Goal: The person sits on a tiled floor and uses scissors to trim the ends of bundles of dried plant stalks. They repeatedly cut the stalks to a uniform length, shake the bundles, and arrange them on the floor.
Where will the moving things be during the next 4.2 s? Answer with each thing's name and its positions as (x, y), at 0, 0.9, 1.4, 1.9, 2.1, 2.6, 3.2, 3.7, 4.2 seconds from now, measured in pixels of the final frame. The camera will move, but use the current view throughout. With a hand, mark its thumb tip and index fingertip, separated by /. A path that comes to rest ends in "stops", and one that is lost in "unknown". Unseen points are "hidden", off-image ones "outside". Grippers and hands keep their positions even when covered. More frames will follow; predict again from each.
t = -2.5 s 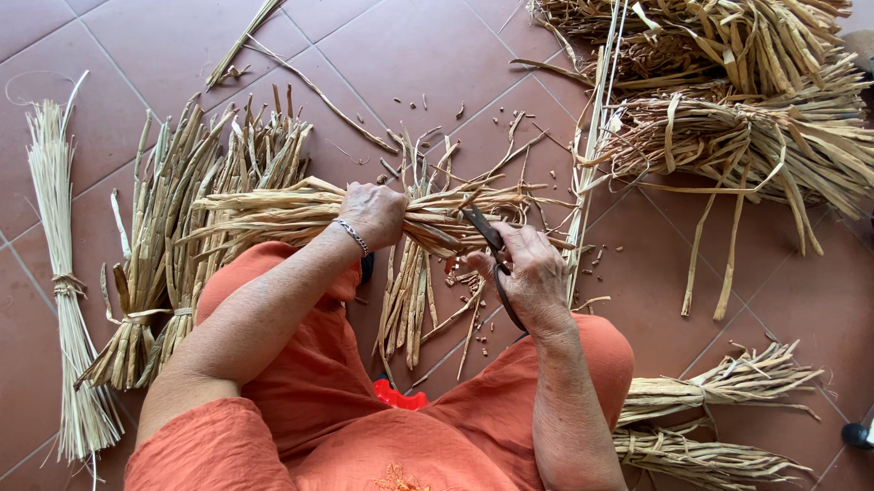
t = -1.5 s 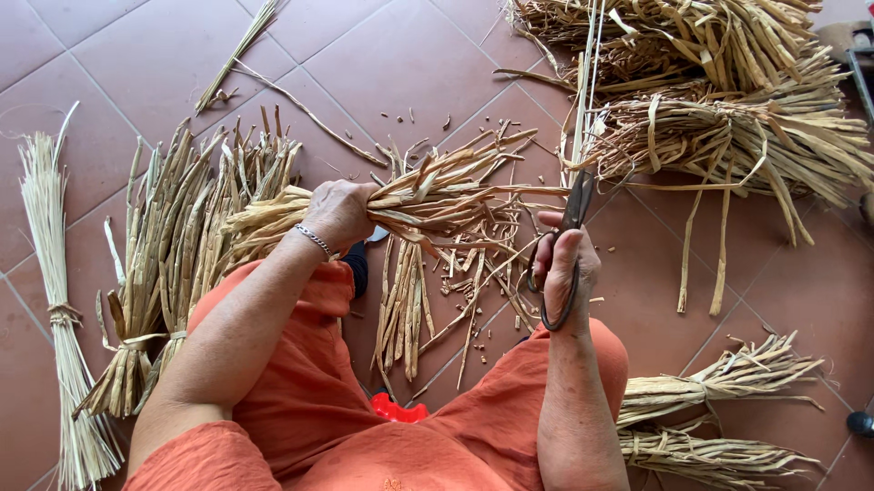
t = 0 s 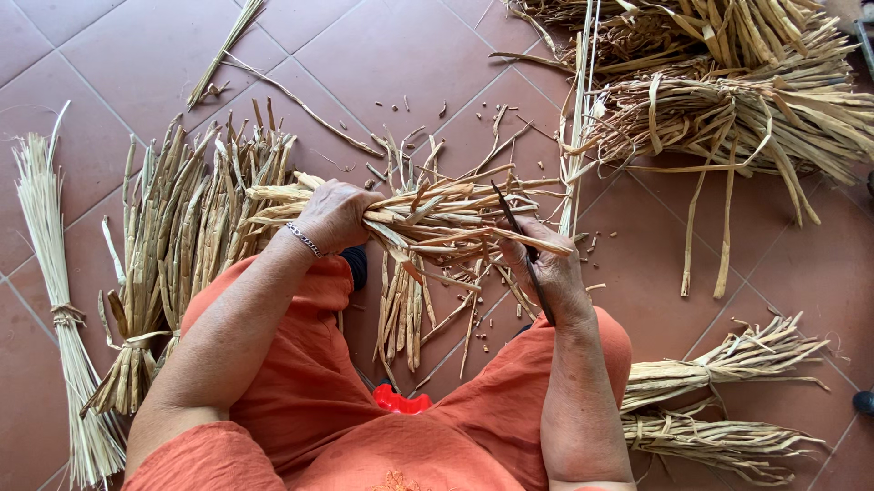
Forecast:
bundle of dried brown stalks: (396, 215) (393, 197) (350, 144) (365, 140) (382, 152) (384, 162) (382, 158) (385, 160) (362, 148)
black metal scissors: (526, 252) (543, 229) (526, 233) (457, 228) (460, 215) (458, 213) (451, 215) (460, 217) (464, 219)
left hand: (383, 222)/(376, 215) (387, 215)/(380, 200) (361, 178)/(364, 170) (381, 167)/(380, 175) (392, 178)/(387, 185) (395, 191)/(389, 183) (395, 187)/(389, 184) (395, 192)/(392, 183) (382, 186)/(382, 168)
right hand: (501, 237)/(504, 220) (555, 225)/(519, 223) (535, 231)/(500, 213) (456, 224)/(434, 222) (450, 205)/(443, 205) (455, 199)/(441, 216) (466, 198)/(426, 215) (489, 195)/(440, 218) (467, 210)/(445, 218)

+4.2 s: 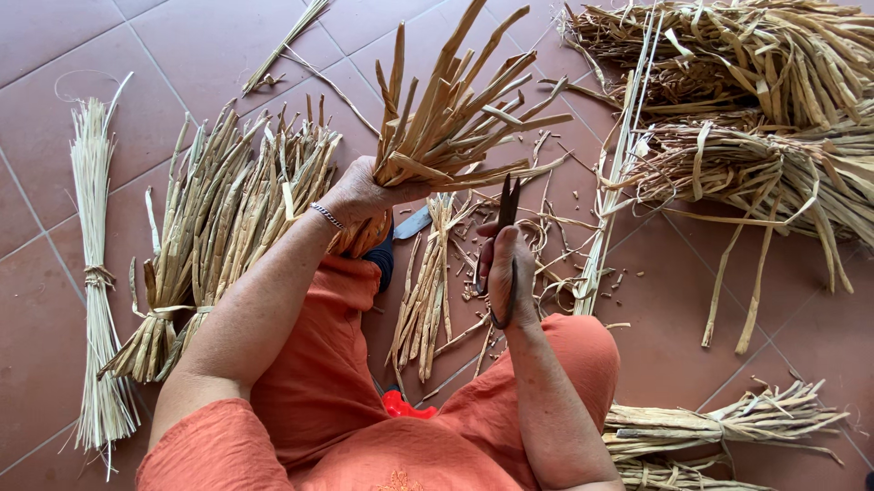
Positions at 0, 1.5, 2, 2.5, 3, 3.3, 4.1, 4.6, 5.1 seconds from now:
bundle of dried brown stalks: (412, 155) (428, 173) (433, 180) (424, 169) (405, 171) (414, 183) (406, 185) (396, 158) (415, 160)
black metal scissors: (503, 239) (499, 233) (501, 236) (530, 234) (542, 237) (541, 242) (535, 241) (566, 240) (529, 260)
left hand: (426, 195)/(428, 178) (428, 205)/(428, 198) (429, 216)/(431, 206) (425, 207)/(432, 197) (409, 218)/(416, 208) (411, 229)/(417, 208) (396, 229)/(404, 218) (402, 216)/(420, 173) (412, 207)/(424, 184)
right hand: (508, 231)/(481, 234) (505, 220)/(480, 240) (501, 218)/(480, 232) (565, 221)/(514, 229) (521, 221)/(534, 218) (522, 222)/(538, 221) (541, 217)/(517, 230) (572, 218)/(544, 230) (528, 254)/(502, 248)

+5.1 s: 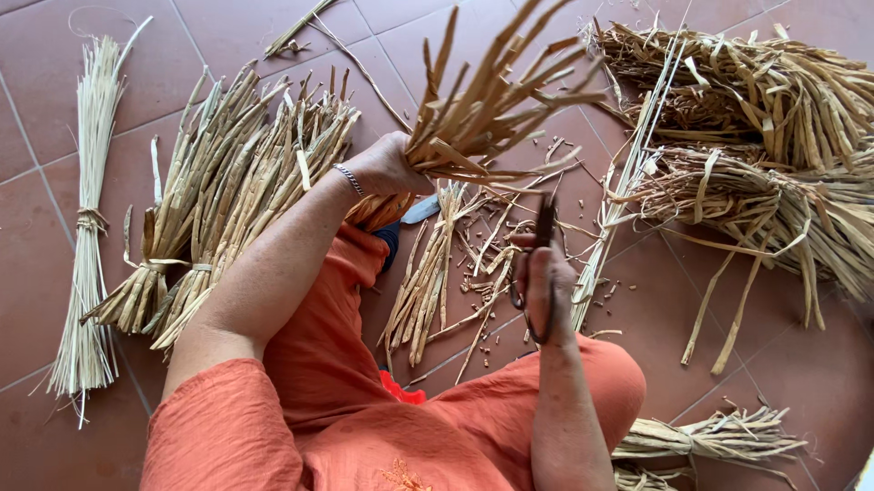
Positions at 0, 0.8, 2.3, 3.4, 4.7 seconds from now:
bundle of dried brown stalks: (440, 143) (458, 158) (460, 166) (442, 150) (367, 131)
black metal scissors: (541, 255) (486, 245) (483, 243) (511, 234) (486, 245)
left hand: (429, 190)/(444, 169) (442, 203)/(450, 185) (440, 212)/(453, 194) (438, 191)/(451, 175) (382, 181)/(387, 160)
right hand: (543, 249)/(514, 242) (506, 223)/(462, 242) (501, 216)/(463, 245) (551, 219)/(498, 225) (497, 235)/(471, 228)

